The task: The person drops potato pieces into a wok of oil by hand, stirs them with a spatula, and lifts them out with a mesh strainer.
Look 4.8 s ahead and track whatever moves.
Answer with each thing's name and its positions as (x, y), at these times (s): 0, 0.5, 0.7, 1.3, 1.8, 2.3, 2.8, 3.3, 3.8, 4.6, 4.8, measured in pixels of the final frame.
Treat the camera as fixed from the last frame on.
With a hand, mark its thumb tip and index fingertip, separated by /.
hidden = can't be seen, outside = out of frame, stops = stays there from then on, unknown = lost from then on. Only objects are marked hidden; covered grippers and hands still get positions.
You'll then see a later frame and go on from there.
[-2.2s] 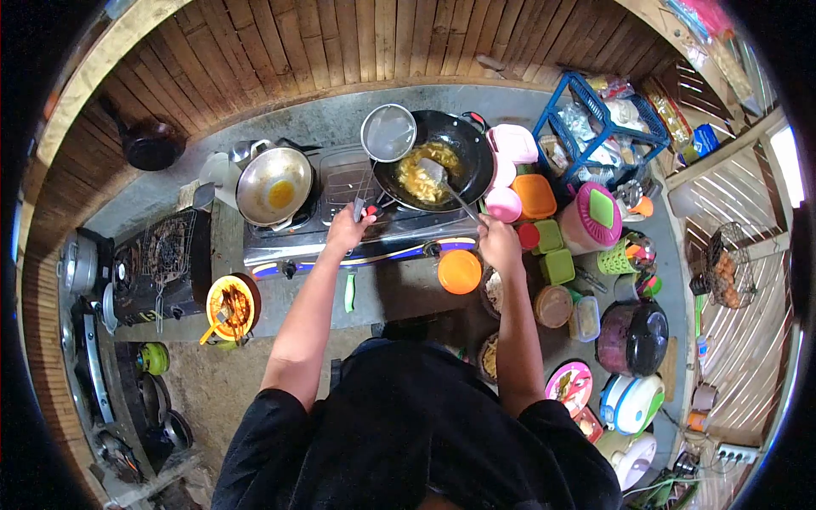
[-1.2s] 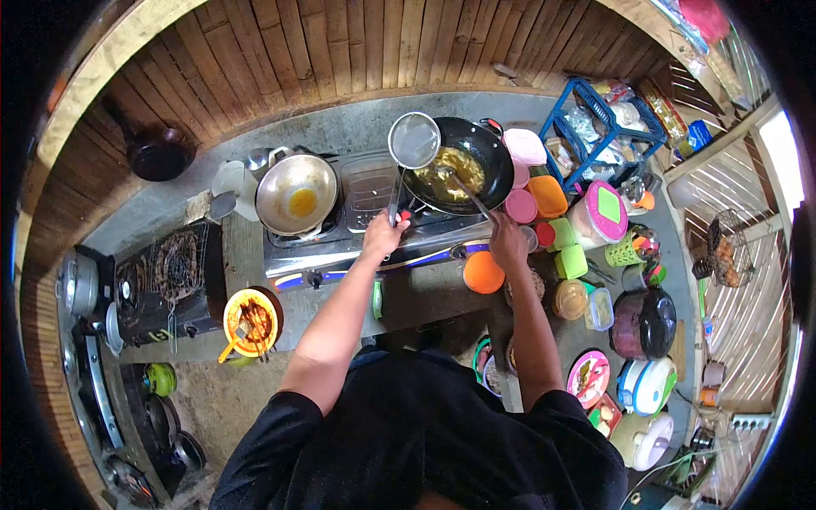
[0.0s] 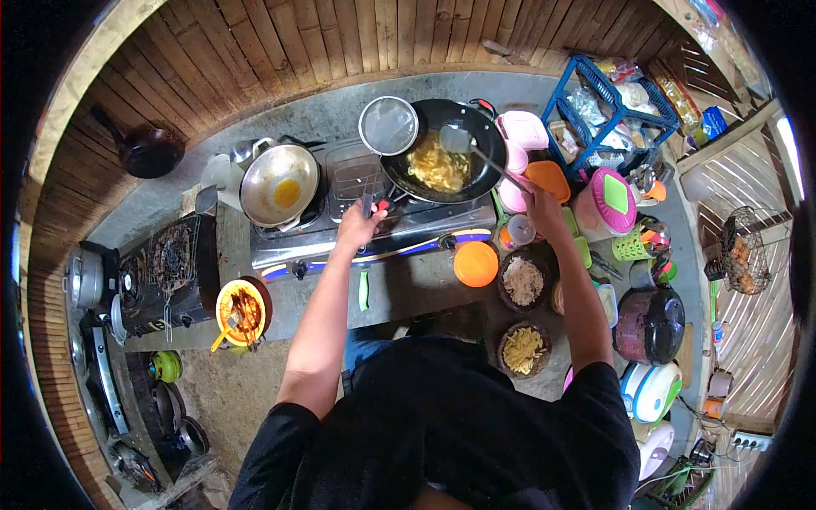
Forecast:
long metal spatula: (481, 154) (468, 181) (459, 172) (474, 175) (485, 145) (457, 174) (496, 147) (462, 186) (494, 148) (464, 163) (485, 144)
right hand: (525, 188)/(523, 178) (511, 203)/(508, 198) (510, 201)/(507, 197) (506, 197)/(503, 189) (520, 176)/(517, 166) (493, 187)/(488, 184) (525, 182)/(527, 173) (501, 203)/(498, 199) (521, 182)/(522, 173) (511, 190)/(505, 180) (521, 177)/(521, 168)

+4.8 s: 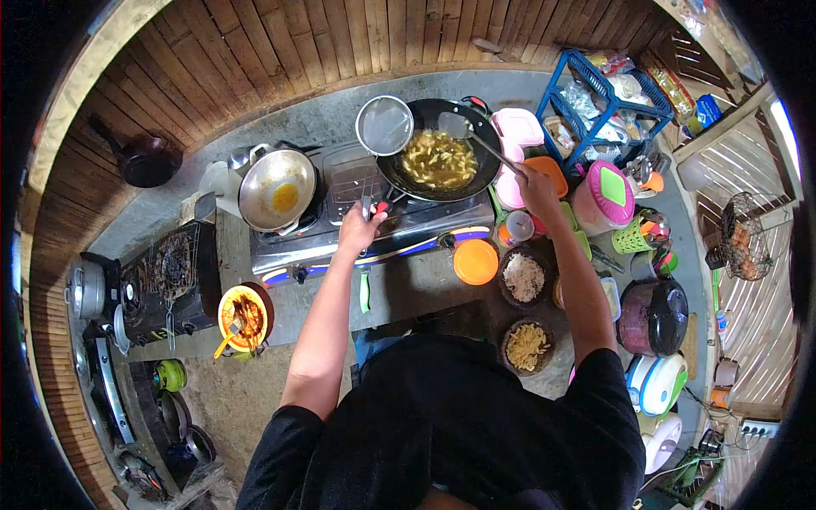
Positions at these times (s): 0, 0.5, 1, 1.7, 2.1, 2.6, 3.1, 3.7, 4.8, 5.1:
long metal spatula: (479, 142) (453, 174) (488, 142) (452, 165) (483, 142) (444, 176) (495, 143) (458, 168) (472, 161) (493, 171)
right hand: (517, 172)/(516, 164) (489, 187)/(485, 183) (522, 175)/(520, 163) (504, 188)/(498, 178) (509, 171)/(508, 162) (493, 195)/(484, 189) (526, 180)/(526, 168) (507, 192)/(500, 183) (493, 201)/(495, 187) (506, 207)/(508, 195)

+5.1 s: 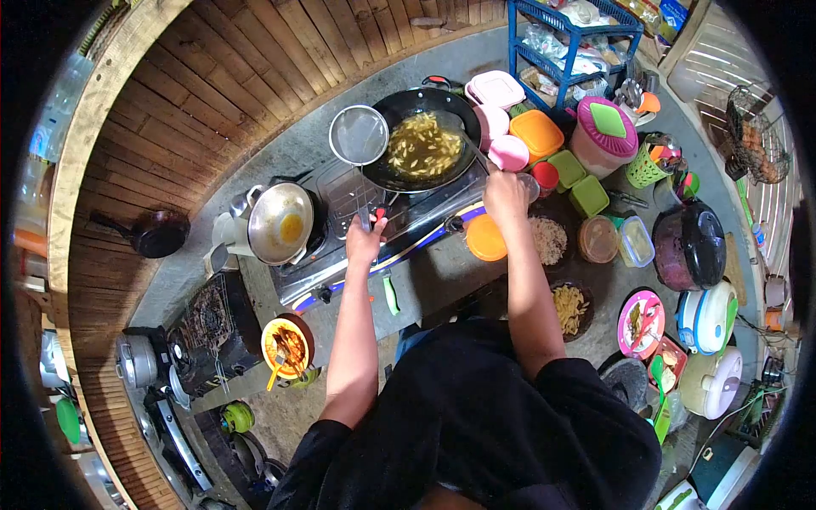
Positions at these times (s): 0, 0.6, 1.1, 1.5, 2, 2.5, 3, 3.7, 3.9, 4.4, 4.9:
long metal spatula: (469, 143) (447, 135) (447, 153) (438, 143) (451, 150) (459, 156) (459, 156) (459, 156) (456, 152) (451, 154) (458, 150)
right hand: (492, 175)/(492, 162) (477, 176)/(477, 162) (475, 174)/(473, 165) (475, 174)/(472, 159) (486, 182)/(483, 164) (457, 227)/(458, 218) (454, 228)/(457, 223) (447, 217)/(446, 207) (480, 179)/(476, 158) (497, 176)/(488, 161) (494, 166)/(502, 168)

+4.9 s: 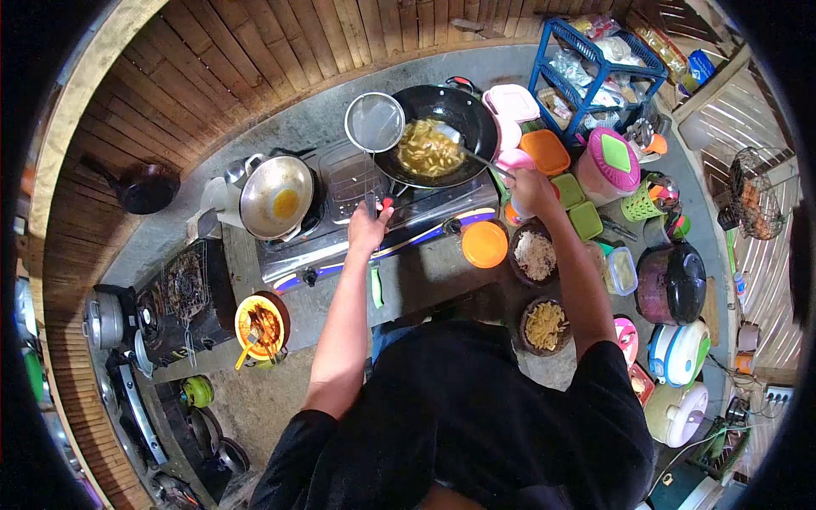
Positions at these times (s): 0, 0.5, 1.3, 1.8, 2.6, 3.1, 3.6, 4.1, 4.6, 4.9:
metal mesh strainer: (375, 127) (374, 128) (375, 128) (375, 128) (375, 127) (375, 128) (376, 112) (397, 105) (406, 97) (411, 98)
long metal spatula: (472, 154) (481, 124) (476, 123) (451, 153) (449, 149) (477, 136) (472, 120) (466, 124) (467, 131) (472, 126)
left hand: (391, 206)/(378, 207) (391, 206)/(378, 207) (391, 205)/(378, 206) (390, 205)/(378, 207) (388, 207)/(376, 207) (387, 206)/(378, 208) (364, 188)/(357, 194) (372, 180)/(366, 185) (374, 177)/(372, 175) (367, 174)/(366, 174)
right hand: (507, 177)/(513, 180) (511, 154)/(514, 148) (512, 162)/(508, 144) (495, 172)/(489, 163) (487, 167)/(481, 160) (516, 168)/(514, 156) (514, 170)/(512, 149) (505, 177)/(500, 156) (507, 177)/(500, 157) (520, 171)/(517, 155)

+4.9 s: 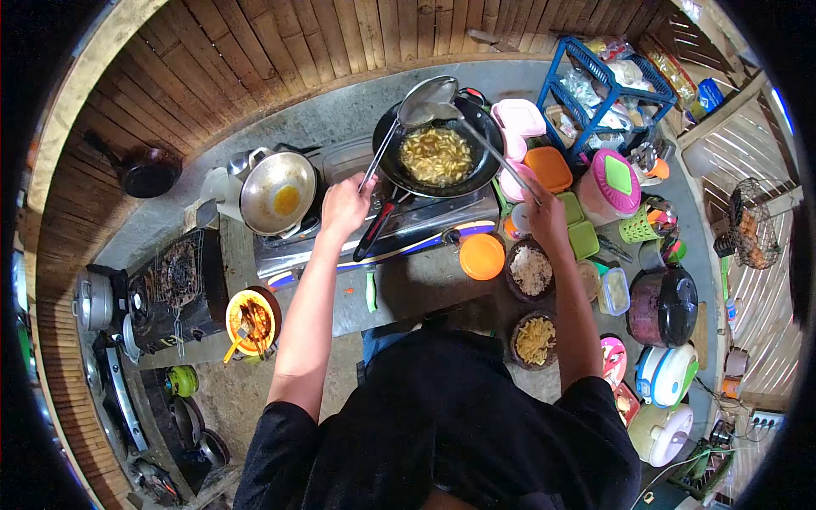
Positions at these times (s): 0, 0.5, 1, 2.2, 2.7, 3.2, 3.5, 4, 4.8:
metal mesh strainer: (423, 106) (430, 101) (416, 101) (379, 110) (377, 125) (382, 126) (382, 126) (381, 125) (370, 119)
long metal spatula: (481, 139) (492, 131) (499, 131) (497, 145) (473, 140) (455, 159) (483, 141) (460, 168) (456, 155)
left hand: (373, 179)/(372, 178) (365, 168)/(363, 166) (373, 174)/(373, 173) (373, 190)/(365, 192) (390, 221)/(370, 214) (394, 217)/(374, 215) (390, 212)/(373, 215) (391, 211)/(373, 215) (384, 210)/(365, 211)
right hand: (525, 188)/(523, 172) (540, 180)/(536, 166) (528, 189)/(527, 171) (528, 186)/(528, 174) (511, 171)/(511, 165) (492, 179)/(490, 172) (516, 181)/(516, 169) (504, 194)/(503, 189) (502, 184)/(500, 176)

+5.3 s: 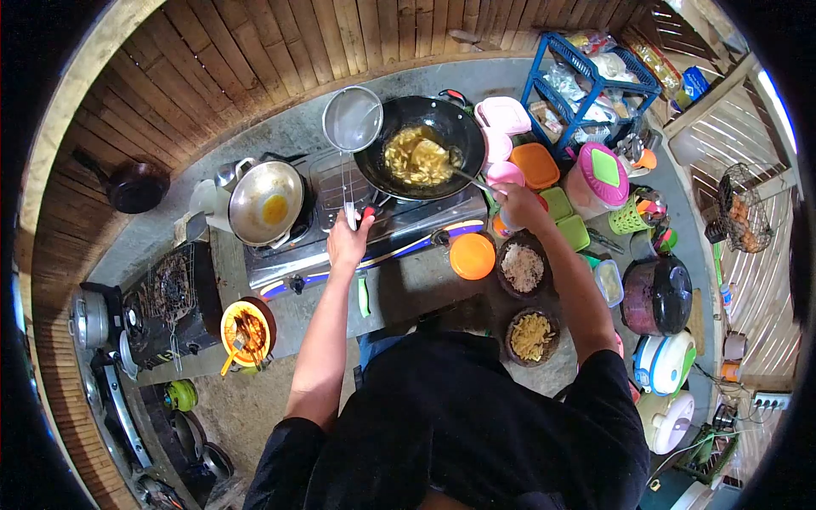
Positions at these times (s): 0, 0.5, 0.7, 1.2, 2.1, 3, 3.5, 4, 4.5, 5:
long metal spatula: (458, 172) (471, 143) (476, 160) (457, 147) (471, 141) (457, 134) (435, 151) (469, 174) (458, 136) (435, 164)
right hand: (497, 188)/(496, 183) (503, 176)/(503, 163) (511, 181)/(514, 178) (491, 174)/(492, 175) (507, 170)/(506, 163) (491, 158)/(490, 149) (480, 175)/(478, 167) (504, 179)/(504, 176) (493, 163)/(491, 155) (480, 179)/(477, 173)

